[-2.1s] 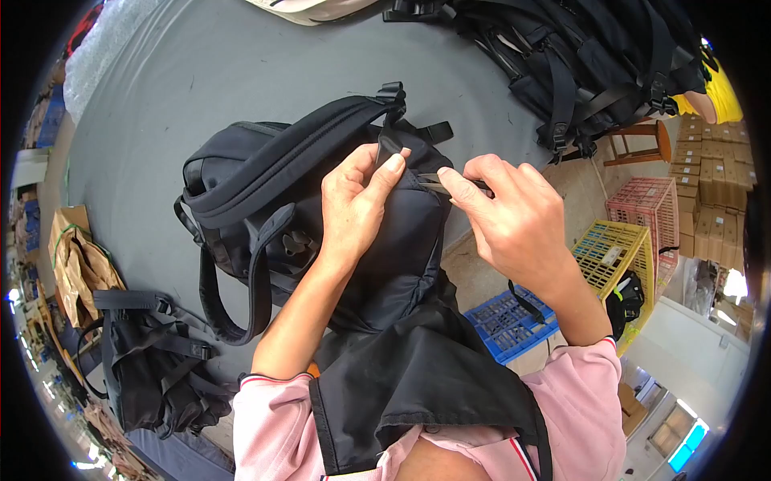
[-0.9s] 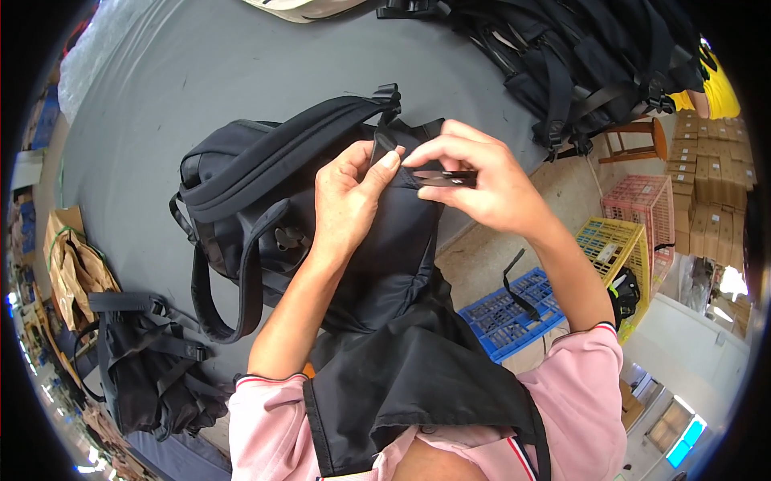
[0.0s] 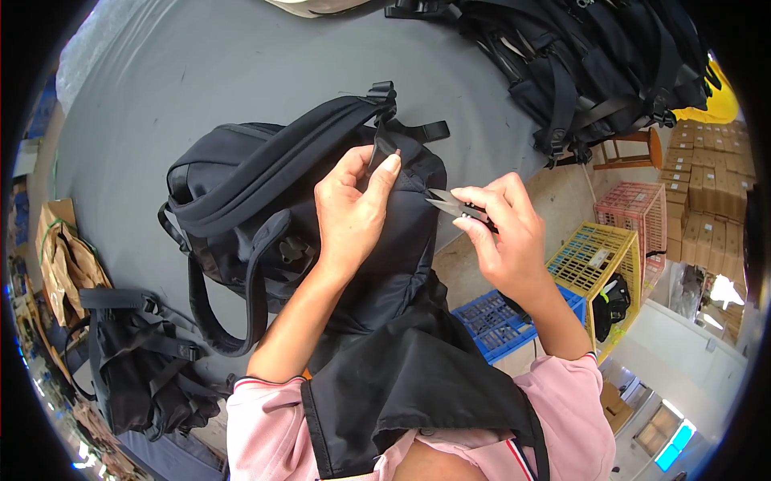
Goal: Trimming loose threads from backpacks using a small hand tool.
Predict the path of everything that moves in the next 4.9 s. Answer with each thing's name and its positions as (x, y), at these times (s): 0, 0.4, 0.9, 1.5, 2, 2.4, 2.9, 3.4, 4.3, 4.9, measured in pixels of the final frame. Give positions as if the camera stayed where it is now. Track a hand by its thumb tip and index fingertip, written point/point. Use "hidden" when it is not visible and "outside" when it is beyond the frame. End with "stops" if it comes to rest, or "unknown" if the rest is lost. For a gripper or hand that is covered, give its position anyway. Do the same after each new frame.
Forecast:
black backpack: (301, 222) (301, 223) (303, 221) (308, 196) (262, 243) (256, 238) (268, 250) stops
thread snips with orange cord: (463, 209) (448, 202) (474, 206) (437, 187) (431, 223) (439, 180) (441, 245) (427, 259) (446, 265) (458, 235)
left hand: (395, 157)/(395, 153) (398, 158)/(396, 153) (398, 157)/(396, 154) (421, 220)/(399, 157) (321, 258)/(315, 242) (409, 236)/(409, 224) (414, 239)/(409, 228) (408, 267)/(410, 246) (407, 269)/(404, 237) (409, 262)/(406, 244)
right hand: (462, 215)/(464, 192) (455, 220)/(455, 190) (467, 209)/(466, 190) (420, 167)/(420, 152) (418, 210)/(403, 217) (435, 187)/(444, 171) (417, 244)/(425, 230) (426, 260)/(425, 244) (430, 277)/(419, 244) (437, 230)/(445, 248)

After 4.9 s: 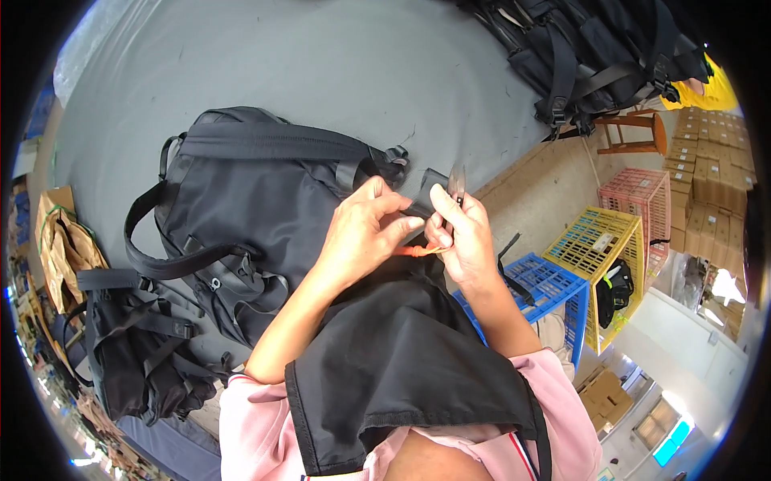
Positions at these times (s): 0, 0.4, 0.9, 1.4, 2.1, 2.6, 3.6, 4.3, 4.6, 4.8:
black backpack: (259, 216) (254, 219) (256, 216) (255, 220) (234, 257) (238, 260) (233, 253) (230, 248) (225, 253) (225, 253)
thread snips with orange cord: (458, 192) (445, 202) (472, 185) (390, 156) (383, 194) (373, 260) (352, 216) (370, 207) (373, 248) (358, 250)
left hand: (408, 223)/(404, 205) (408, 209)/(410, 209) (414, 241)/(416, 227) (400, 233)/(404, 222) (350, 250)/(301, 199) (352, 279)/(284, 209) (338, 308)/(344, 268) (307, 263)/(312, 249) (287, 259)/(316, 249) (292, 263)/(318, 254)
right hand: (436, 186)/(444, 206) (428, 203)/(446, 179) (449, 178)/(456, 164) (388, 172)/(380, 161) (354, 220)/(357, 203) (377, 269)/(376, 250) (336, 238)/(326, 210) (349, 221)/(354, 190) (364, 259)/(362, 236) (357, 257)/(350, 237)

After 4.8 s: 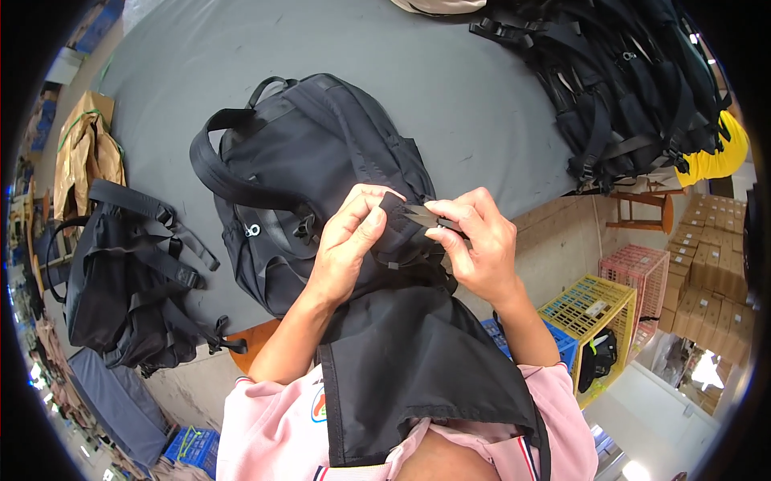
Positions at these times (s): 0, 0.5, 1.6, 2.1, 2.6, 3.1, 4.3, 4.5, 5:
black backpack: (313, 184) (314, 184) (297, 192) (318, 181) (318, 106) hidden (690, 64) stops
thread snips with orange cord: (436, 220) (441, 230) (431, 88) (430, 113) (455, 117) hidden (612, 205) (546, 174) (396, 204)
left hand: (381, 211)/(401, 214) (381, 214)/(399, 217) (181, 219)/(183, 197) (219, 183)/(210, 174) (199, 183)/(178, 149) unknown
right hand: (431, 228)/(436, 205) (433, 236)/(438, 216) (400, 90)/(395, 85) (402, 128)/(400, 106) (423, 126)/(435, 85) unknown

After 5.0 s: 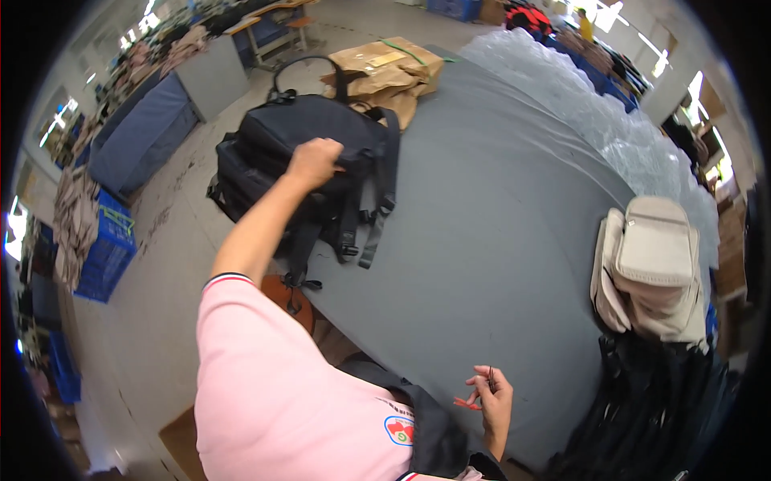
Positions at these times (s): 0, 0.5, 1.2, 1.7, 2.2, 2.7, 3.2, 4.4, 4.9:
thread snips with orange cord: (492, 381) (507, 344) (520, 355) (559, 404) (525, 476) (565, 358) (558, 357) (562, 342) (565, 346)
black backpack: (307, 144) (457, 265) (487, 287) (514, 337) (501, 375) (482, 369) (498, 371) (525, 354) (525, 355)
black backpack: (251, 183) (251, 183) (317, 194) (355, 211) (374, 208) stops
left hand: (340, 169)/(332, 158) (452, 333)/(460, 319) (340, 253)/(338, 239) (371, 286)/(379, 254) (450, 390)/(476, 368) (513, 365)/(526, 359) (558, 340)/(559, 337) (561, 323)/(570, 319) (562, 323)/(569, 319)
right hand: (479, 376)/(476, 369) (497, 340)/(504, 333) (504, 352)/(531, 340) (547, 410)/(561, 387) (520, 468)/(527, 453) (555, 355)/(559, 351) (553, 350)/(555, 347) (558, 345)/(565, 343) (562, 344)/(569, 343)

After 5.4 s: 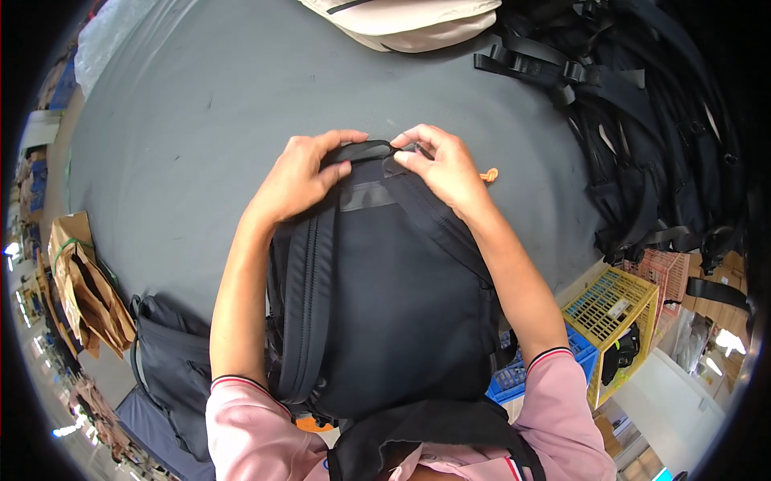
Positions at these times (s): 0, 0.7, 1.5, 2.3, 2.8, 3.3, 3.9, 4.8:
thread snips with orange cord: (422, 148) (411, 147) (407, 121) (363, 124) (342, 154) (347, 154) (346, 153) (352, 147)
black backpack: (392, 289) (382, 290) (380, 287) (372, 282) stops
left hand: (351, 162)/(362, 137) (360, 122)/(363, 136) (345, 107)/(357, 119) (328, 169)/(322, 141) (328, 169)/(319, 139) (327, 168)/(315, 139) (325, 169)/(311, 139) (324, 168)/(305, 134)
right hand: (396, 160)/(399, 144) (390, 157)/(390, 148) (390, 130)/(392, 109) (359, 136)/(356, 123) (353, 163)/(342, 148) (354, 161)/(344, 146) (352, 163)/(348, 147) (350, 155)/(349, 134)

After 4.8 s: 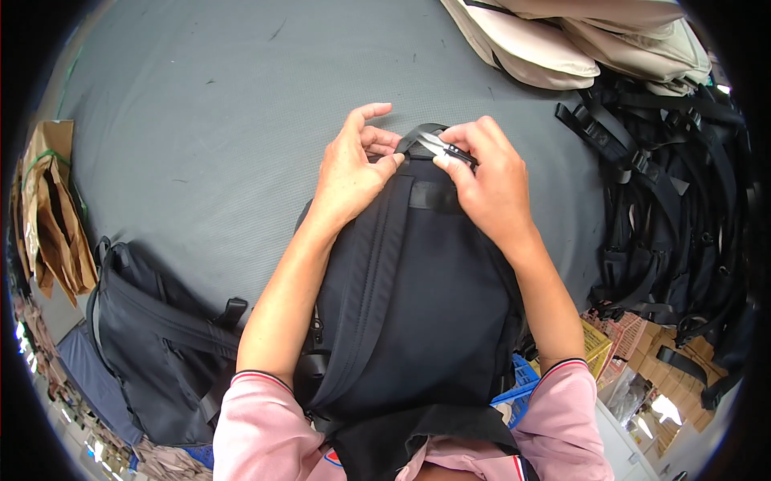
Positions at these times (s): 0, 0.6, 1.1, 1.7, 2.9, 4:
thread snips with orange cord: (448, 150) (436, 152) (430, 148) (442, 151) (435, 148) (477, 119)
left hand: (399, 157)/(388, 111) (402, 157)/(391, 111) (401, 157)/(390, 111) (402, 154)/(389, 108) (402, 118)/(394, 125) (407, 146)/(412, 112)
right hand: (442, 157)/(451, 137) (450, 163)/(452, 152) (449, 160)/(447, 152) (440, 162)/(446, 146) (443, 158)/(446, 149) (441, 125)/(450, 118)

